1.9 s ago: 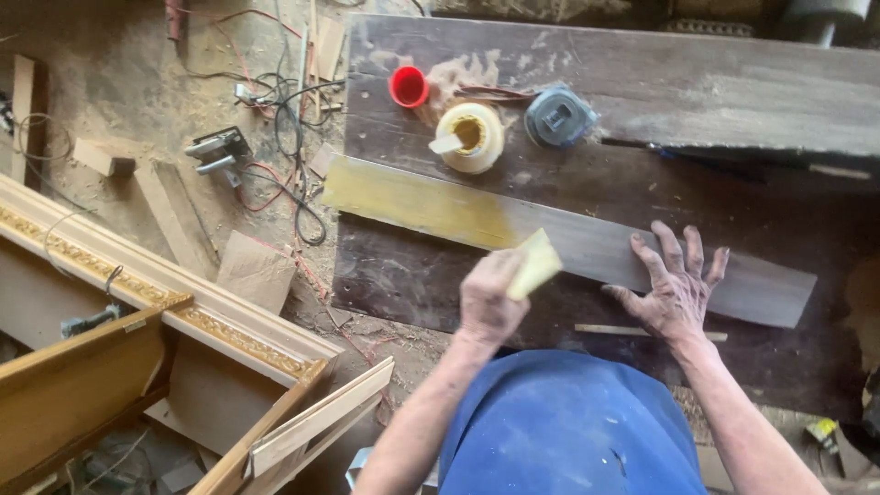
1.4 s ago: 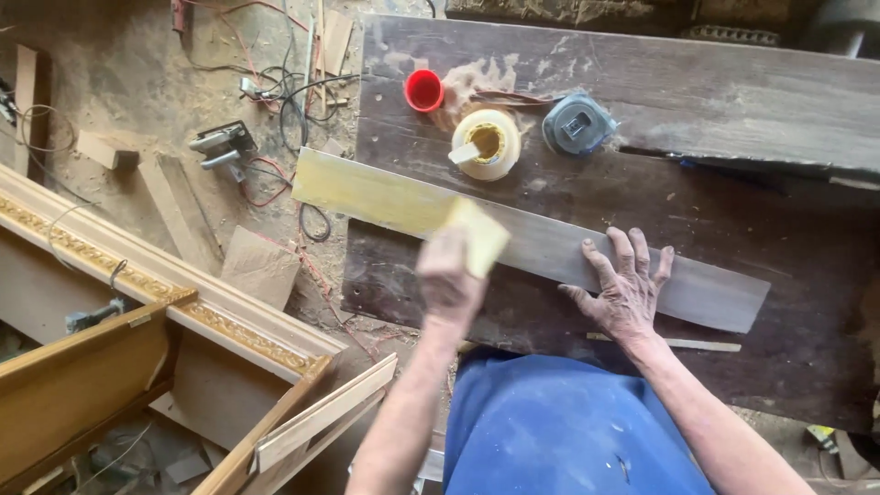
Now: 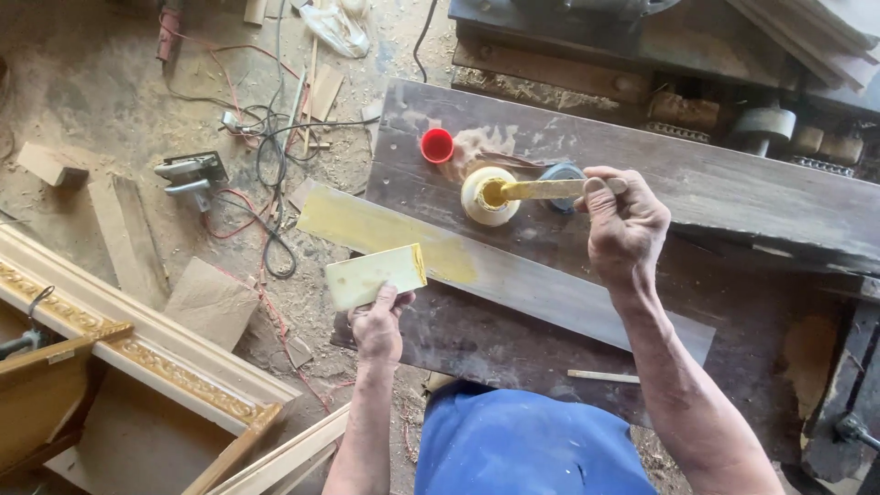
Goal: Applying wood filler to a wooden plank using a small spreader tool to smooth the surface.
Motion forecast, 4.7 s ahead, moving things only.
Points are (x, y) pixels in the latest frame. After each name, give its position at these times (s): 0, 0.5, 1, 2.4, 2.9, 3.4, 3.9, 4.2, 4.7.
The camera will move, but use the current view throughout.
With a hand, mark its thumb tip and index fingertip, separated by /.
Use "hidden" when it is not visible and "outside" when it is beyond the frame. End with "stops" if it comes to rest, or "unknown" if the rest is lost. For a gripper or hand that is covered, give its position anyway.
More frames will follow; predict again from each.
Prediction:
pale yellow plastic spreader: (375, 276) (415, 298) (527, 318) (538, 341) (521, 338) (508, 297) (546, 290) (578, 341) (569, 296)
flat wooden stick with yellow filler tip: (553, 188) (559, 280) (593, 294) (648, 295) (646, 299) (643, 301) (645, 301) (660, 306) (659, 301)
left hand: (390, 279)/(385, 271) (427, 304)/(419, 295) (510, 317)/(519, 301) (529, 337)/(538, 324) (514, 329)/(523, 320) (518, 306)/(514, 313) (553, 301)/(549, 296) (566, 331)/(576, 325) (572, 308)/(567, 296)
right hand: (590, 178)/(582, 174) (598, 274)/(593, 272) (636, 304)/(631, 300) (692, 316)/(685, 310) (688, 317)/(683, 312) (685, 317)/(679, 311) (688, 319)/(683, 312) (702, 323)/(696, 316) (698, 322)/(692, 316)

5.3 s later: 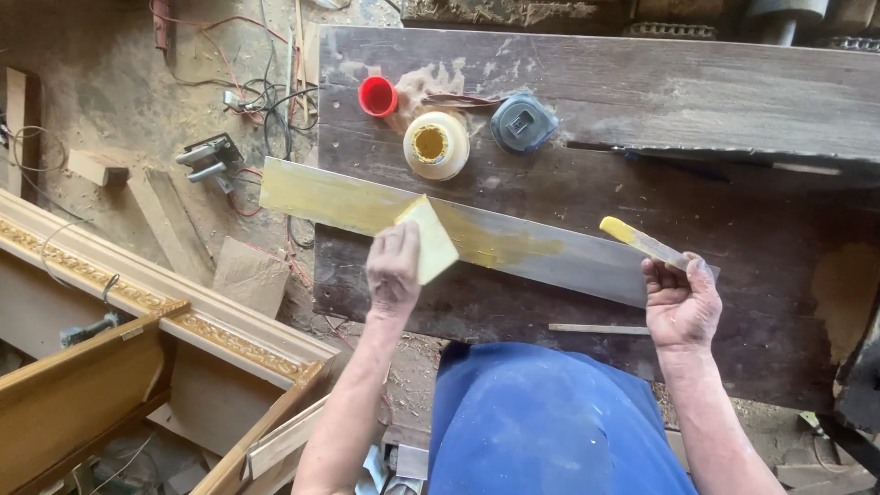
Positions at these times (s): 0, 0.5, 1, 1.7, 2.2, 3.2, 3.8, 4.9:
pale yellow plastic spreader: (426, 239) (419, 239) (347, 217) (430, 250) (430, 243) (448, 255) (439, 247) (469, 237)
left hand: (413, 245)/(415, 226) (410, 252)/(414, 230) (375, 228)/(376, 235) (424, 241)/(432, 230) (421, 233)/(433, 223) (441, 246)/(450, 235) (429, 234)/(442, 227) (477, 253)/(465, 237)

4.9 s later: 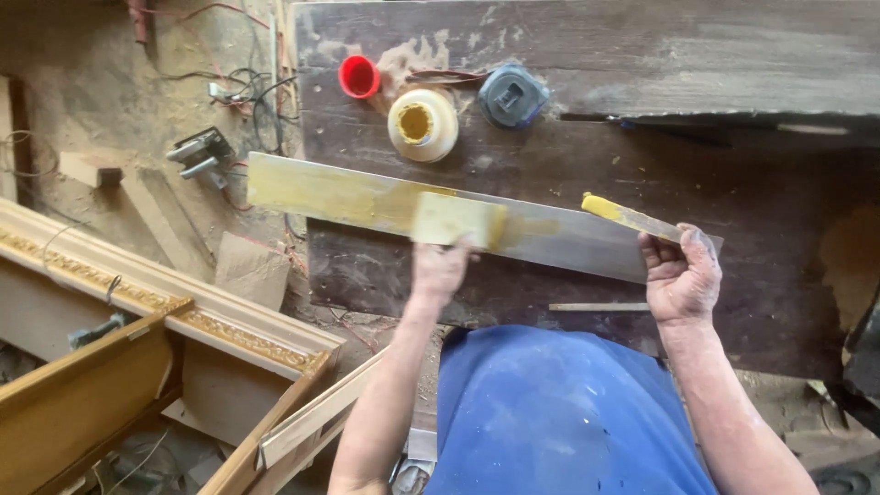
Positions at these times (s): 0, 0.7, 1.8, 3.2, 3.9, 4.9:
pale yellow plastic spreader: (458, 221) (513, 232) (601, 234) (631, 276) (575, 162) (487, 220)
flat wooden stick with yellow filler tip: (637, 220) (651, 226) (686, 278) (704, 301) (701, 304) (691, 305)
left hand: (467, 237)/(454, 221) (506, 250)/(501, 248) (614, 255)/(609, 237) (621, 264)/(631, 257) (571, 185)/(564, 180) (506, 245)/(502, 228)
right hand: (686, 234)/(683, 231) (709, 240)/(706, 235) (754, 275)/(745, 272) (763, 282)/(760, 295) (760, 284)/(756, 295) (749, 288)/(746, 299)

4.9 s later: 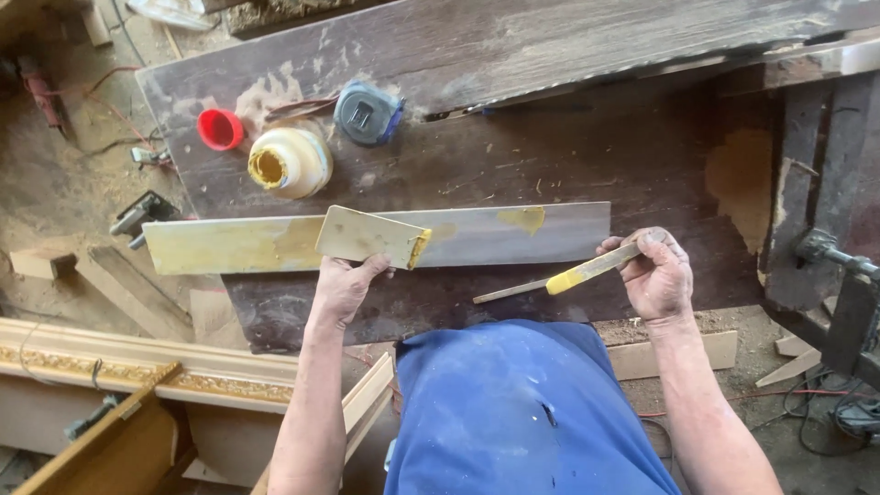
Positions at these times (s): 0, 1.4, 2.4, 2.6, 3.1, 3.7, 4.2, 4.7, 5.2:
pale yellow plastic spreader: (373, 238) (465, 241) (401, 262) (420, 271) (329, 243) (506, 222) (190, 278) (204, 278) (233, 284)
flat wooden stick with yellow filler tip: (597, 265) (597, 249) (603, 249) (605, 251) (601, 251) (609, 256) (608, 243) (610, 232) (499, 248)
left hand: (398, 257)/(390, 241) (480, 258)/(463, 235) (378, 270)/(383, 255) (393, 270)/(396, 256) (355, 252)/(346, 241) (508, 253)/(510, 232) (222, 283)/(221, 275) (242, 291)/(227, 277) (234, 283)/(217, 270)
right hand: (644, 236)/(642, 247) (646, 232)/(648, 242) (645, 242)/(647, 246) (646, 242)/(648, 243) (645, 242)/(649, 246) (649, 241)/(653, 241) (645, 238)/(648, 240) (644, 230)/(642, 237) (529, 240)/(528, 237)

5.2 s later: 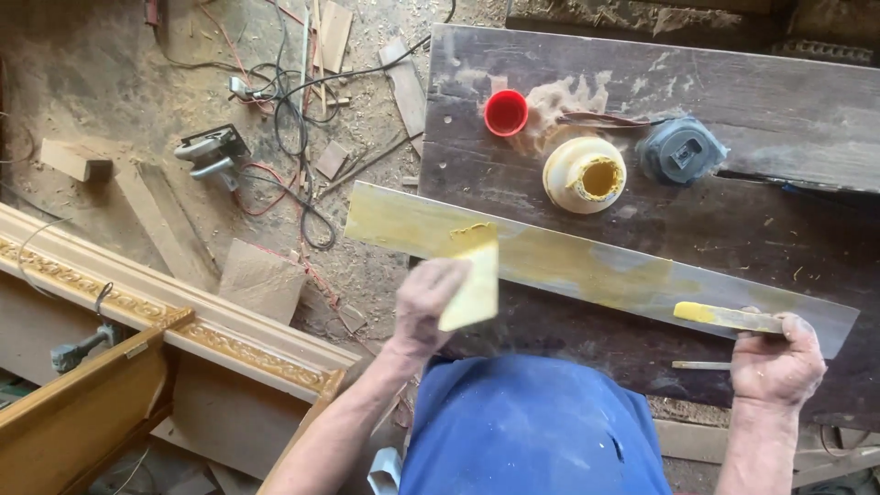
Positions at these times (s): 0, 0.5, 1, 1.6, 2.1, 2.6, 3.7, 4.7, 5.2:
pale yellow plastic spreader: (470, 279) (478, 265) (404, 245) (379, 232) (376, 251) (369, 232) (424, 285) (499, 319) (446, 269)
left hand: (466, 277)/(460, 260) (472, 266)/(477, 255) (392, 233)/(405, 220) (394, 246)/(381, 211) (384, 245)/(375, 224) (359, 222)/(372, 209) (427, 280)/(425, 264) (493, 312)/(499, 292) (463, 282)/(455, 267)

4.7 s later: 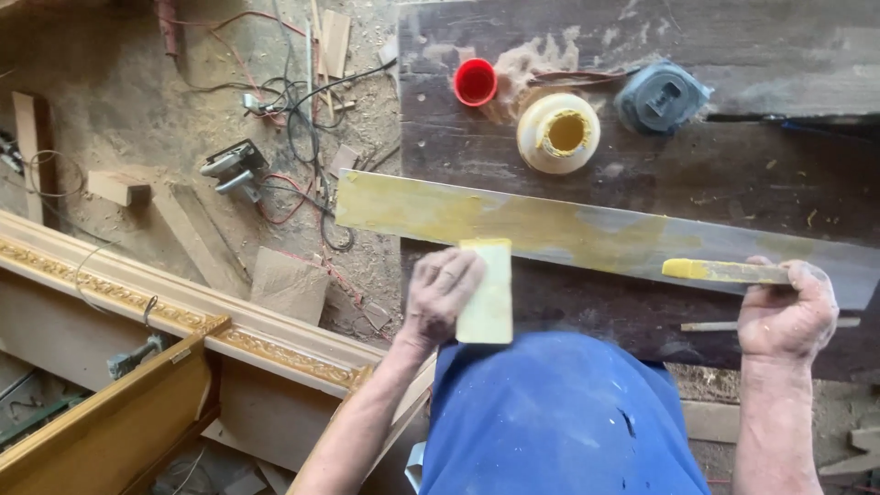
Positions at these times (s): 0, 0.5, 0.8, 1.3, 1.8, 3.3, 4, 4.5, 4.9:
pale yellow plastic spreader: (484, 290) (432, 246) (444, 226) (285, 210) (407, 204) (295, 278) (459, 269) (443, 242) (410, 233)
flat wooden stick with yellow filler tip: (730, 272) (728, 274) (728, 277) (726, 272) (728, 275) outside (576, 239) (545, 265) (607, 263)
long thin wooden plank: (605, 239) (605, 239) (605, 239) (605, 239) (605, 239) (616, 265) (599, 238) stops
left hand: (476, 284)/(483, 264) (448, 257)/(442, 244) (456, 247)/(448, 247) (320, 218)/(316, 215) (444, 226)/(447, 236) (319, 285)/(319, 287) (463, 269)/(461, 269) (462, 258)/(468, 275) (424, 252)/(426, 262)
right hand: (790, 276)/(796, 276) (786, 280)/(795, 275) (785, 281)/(794, 276) (784, 278)/(791, 280) (787, 273)/(799, 272) outside (620, 251)/(620, 247) (586, 274)/(585, 268) (662, 273)/(660, 270)

